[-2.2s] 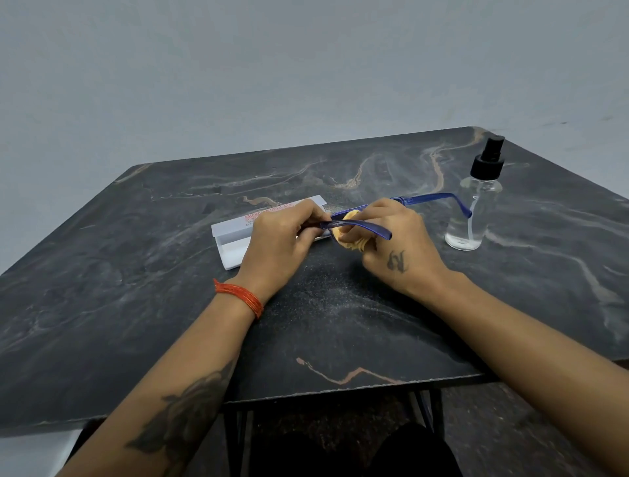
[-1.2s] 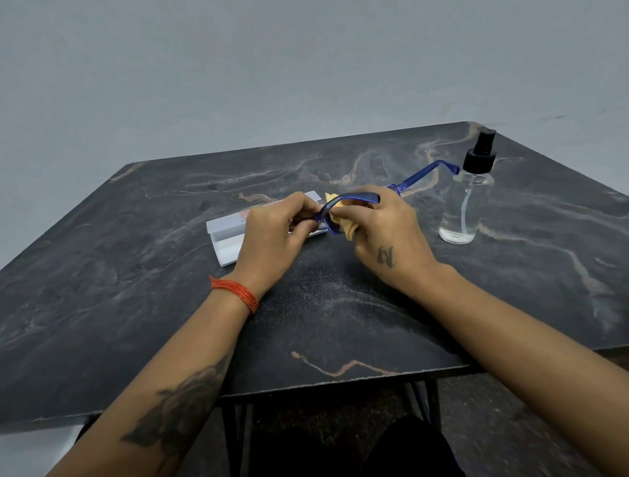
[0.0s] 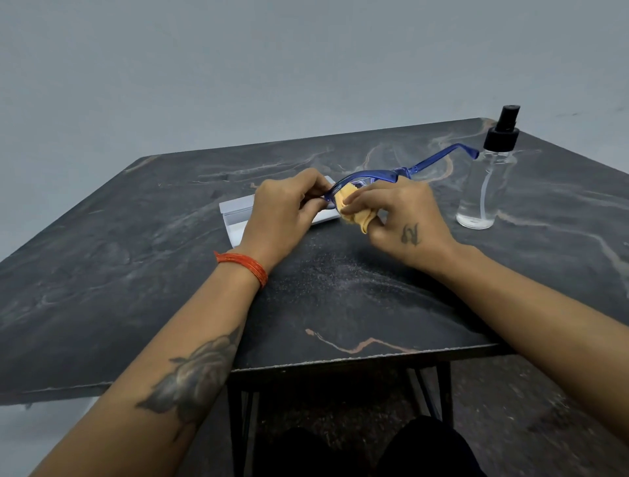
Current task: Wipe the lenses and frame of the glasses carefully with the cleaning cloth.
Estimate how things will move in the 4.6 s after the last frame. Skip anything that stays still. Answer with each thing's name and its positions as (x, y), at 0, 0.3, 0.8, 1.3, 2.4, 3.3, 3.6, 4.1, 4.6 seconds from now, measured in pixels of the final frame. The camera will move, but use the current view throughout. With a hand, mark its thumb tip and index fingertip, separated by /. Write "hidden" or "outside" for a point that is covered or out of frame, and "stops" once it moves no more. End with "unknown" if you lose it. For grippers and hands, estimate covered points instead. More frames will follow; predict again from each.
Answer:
blue-framed glasses: (374, 177) (376, 177) (375, 182) (376, 168) (377, 186) (381, 170) (378, 162) (377, 176) (375, 172)
yellow cleaning cloth: (356, 208) (360, 202) (357, 205) (353, 202) (355, 204) (361, 199) (356, 197) (363, 195) (360, 206)
right hand: (364, 216)/(345, 210) (376, 210)/(356, 196) (370, 210)/(353, 208) (353, 208)/(338, 196) (377, 208)/(363, 210) (362, 184)/(358, 181) (348, 209)/(343, 189) (387, 210)/(370, 196) (367, 203)/(342, 196)

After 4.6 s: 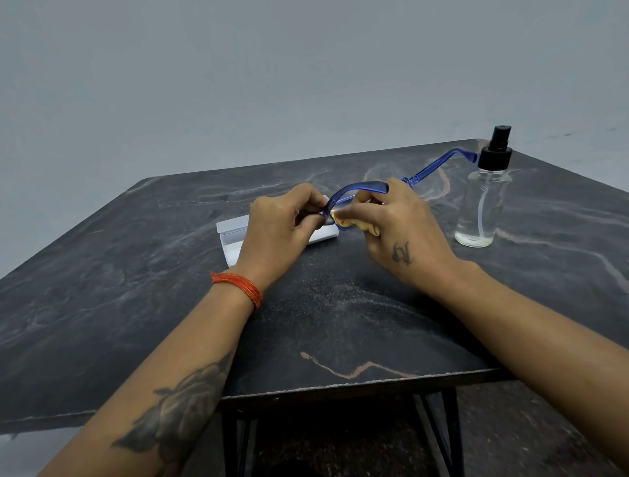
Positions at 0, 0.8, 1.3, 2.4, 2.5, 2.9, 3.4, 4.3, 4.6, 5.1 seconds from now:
blue-framed glasses: (371, 189) (372, 187) (377, 203) (373, 196) (372, 197) (369, 188) (375, 190) (366, 179) (367, 193) (363, 189)
yellow cleaning cloth: (358, 223) (359, 226) (356, 220) (358, 220) (355, 224) (358, 224) (359, 217) (370, 208) (386, 222) (366, 193)
right hand: (364, 220)/(339, 213) (362, 226)/(345, 216) (356, 211)/(349, 208) (347, 218)/(352, 221) (355, 219)/(354, 222) (358, 224)/(352, 221) (357, 210)/(359, 212) (373, 198)/(362, 189) (363, 224)/(372, 207) (370, 187)/(356, 186)

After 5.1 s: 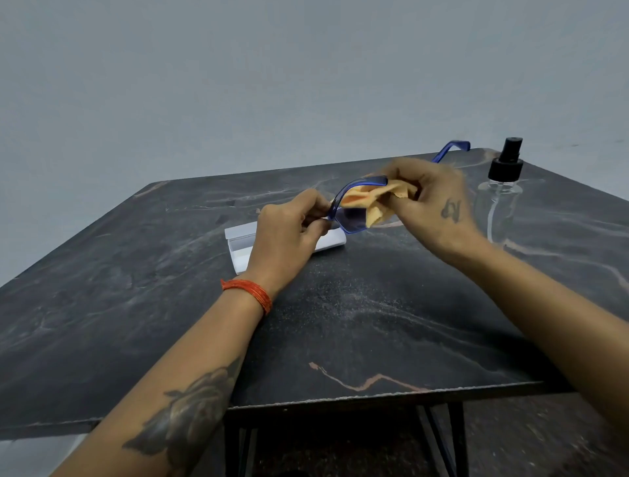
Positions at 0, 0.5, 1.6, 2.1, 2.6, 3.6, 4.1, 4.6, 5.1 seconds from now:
blue-framed glasses: (371, 197) (378, 195) (379, 199) (379, 198) (377, 198) (381, 194) (378, 207) (382, 201) (384, 201)
yellow cleaning cloth: (375, 201) (376, 212) (354, 227) (360, 219) (363, 225) (358, 221) (365, 231) (356, 223) (366, 222)
right hand: (379, 195)/(366, 194) (377, 208)/(376, 194) (363, 230)/(350, 210) (373, 214)/(358, 214) (368, 236)/(367, 230) (353, 215)/(356, 206) (365, 232)/(361, 217) (367, 227)/(355, 213) (363, 209)/(376, 210)

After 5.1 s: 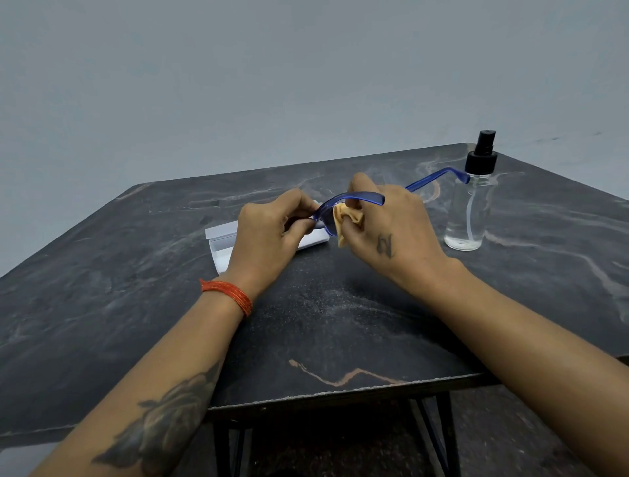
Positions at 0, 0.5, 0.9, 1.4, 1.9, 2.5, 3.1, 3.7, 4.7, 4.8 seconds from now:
blue-framed glasses: (364, 197) (356, 194) (348, 190) (357, 193) (354, 195) (356, 184) (356, 156) (357, 164) (356, 170) (359, 171)
yellow cleaning cloth: (346, 218) (338, 234) (360, 205) (336, 225) (373, 186) (348, 218) (347, 181) (352, 184) (323, 190) (327, 197)
left hand: (309, 216)/(314, 209) (304, 213)/(309, 206) (300, 213)/(305, 206) (307, 214)/(310, 207) (305, 213)/(308, 205) (305, 209)/(307, 202) (317, 195)/(323, 193) (315, 200)/(326, 202) (311, 201)/(324, 198) (310, 201)/(323, 199)
right hand: (343, 205)/(355, 206) (334, 225)/(340, 223) (362, 193)/(358, 189) (337, 227)/(324, 217) (380, 176)/(368, 172) (347, 214)/(353, 211) (359, 184)/(349, 158) (370, 184)/(355, 168) (350, 191)/(325, 179) (351, 194)/(324, 189)

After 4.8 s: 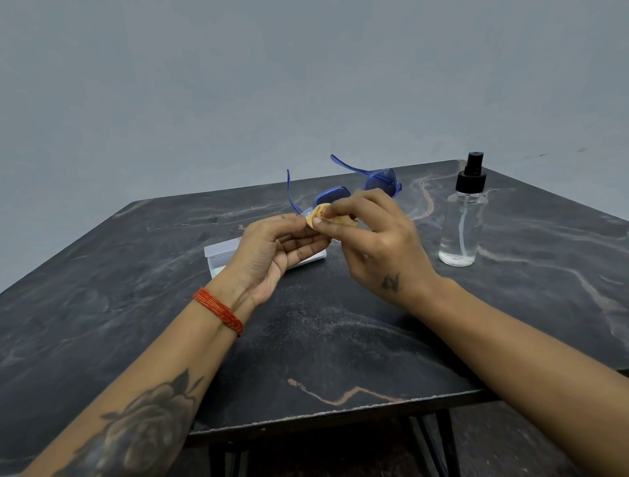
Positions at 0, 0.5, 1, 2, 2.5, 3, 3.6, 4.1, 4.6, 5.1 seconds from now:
yellow cleaning cloth: (323, 216) (344, 199) (328, 218) (332, 204) (322, 221) (353, 203) (323, 205) (332, 208) (324, 220) (353, 203)
right hand: (346, 214)/(321, 209) (366, 203)/(348, 181) (348, 217)/(320, 209) (356, 208)/(335, 187) (347, 220)/(319, 214) (372, 209)/(353, 200) (348, 210)/(324, 191) (356, 208)/(331, 192) (348, 219)/(323, 217) (369, 205)/(350, 198)

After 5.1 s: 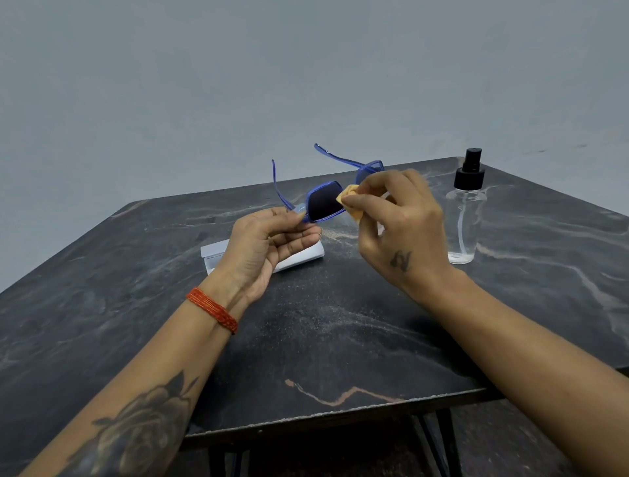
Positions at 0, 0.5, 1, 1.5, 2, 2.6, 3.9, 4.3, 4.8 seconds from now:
blue-framed glasses: (346, 183) (348, 183) (348, 180) (355, 184) (351, 178) (339, 182) (333, 199) (335, 202) (329, 208)
yellow cleaning cloth: (351, 201) (315, 206) (339, 201) (324, 211) (329, 202) (351, 187) (377, 182) (369, 192) (363, 196)
left hand: (301, 214)/(307, 218) (303, 214)/(313, 215) (307, 214)/(314, 218) (305, 215)/(316, 213) (305, 212)/(315, 213) (291, 208)/(299, 205) (285, 195)/(289, 173) (285, 194)/(286, 168) (327, 231)/(319, 198)
right hand: (368, 203)/(348, 196) (342, 213)/(313, 195) (364, 201)/(342, 189) (347, 209)/(318, 204) (349, 201)/(322, 182) (373, 187)/(355, 172) (381, 177)/(384, 160) (372, 183)/(370, 175) (372, 180)/(363, 186)

